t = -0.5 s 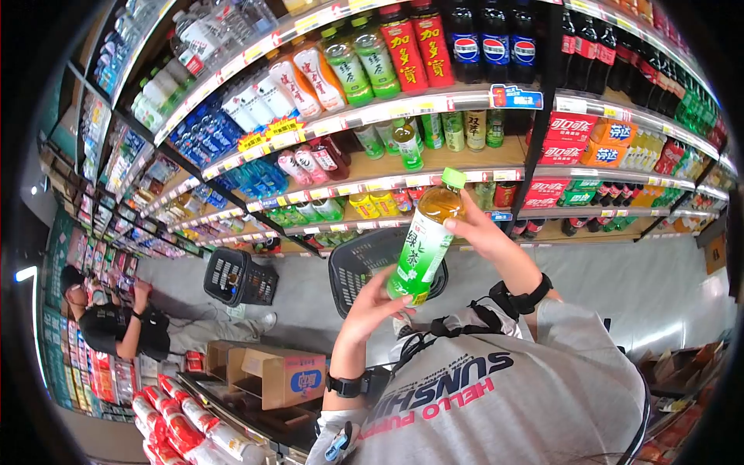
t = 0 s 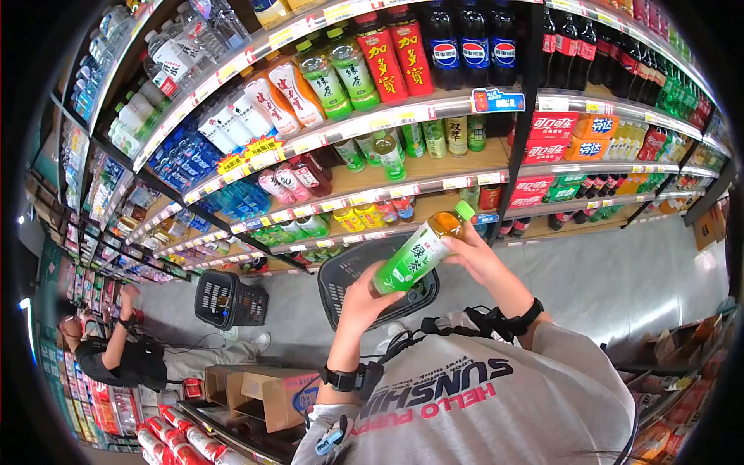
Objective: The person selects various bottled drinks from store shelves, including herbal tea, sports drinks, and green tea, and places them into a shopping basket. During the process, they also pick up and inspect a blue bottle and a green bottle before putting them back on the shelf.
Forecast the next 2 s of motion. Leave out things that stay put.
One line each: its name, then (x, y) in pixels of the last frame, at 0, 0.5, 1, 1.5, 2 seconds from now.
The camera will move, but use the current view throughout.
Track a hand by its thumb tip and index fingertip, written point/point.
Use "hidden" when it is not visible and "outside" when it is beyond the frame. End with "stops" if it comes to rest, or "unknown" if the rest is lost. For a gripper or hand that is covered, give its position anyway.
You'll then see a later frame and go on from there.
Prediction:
green tea bottle with green cap: (423, 251) (426, 257) (392, 262) (348, 237) (338, 176)
left hand: (400, 293)/(388, 264) (397, 287)/(389, 268) (366, 289)/(361, 273) (319, 259)/(326, 249) (333, 202)/(348, 199)
right hand: (445, 239)/(445, 216) (451, 240)/(450, 229) (411, 230)/(408, 231) (359, 221)/(361, 207) (343, 180)/(342, 163)

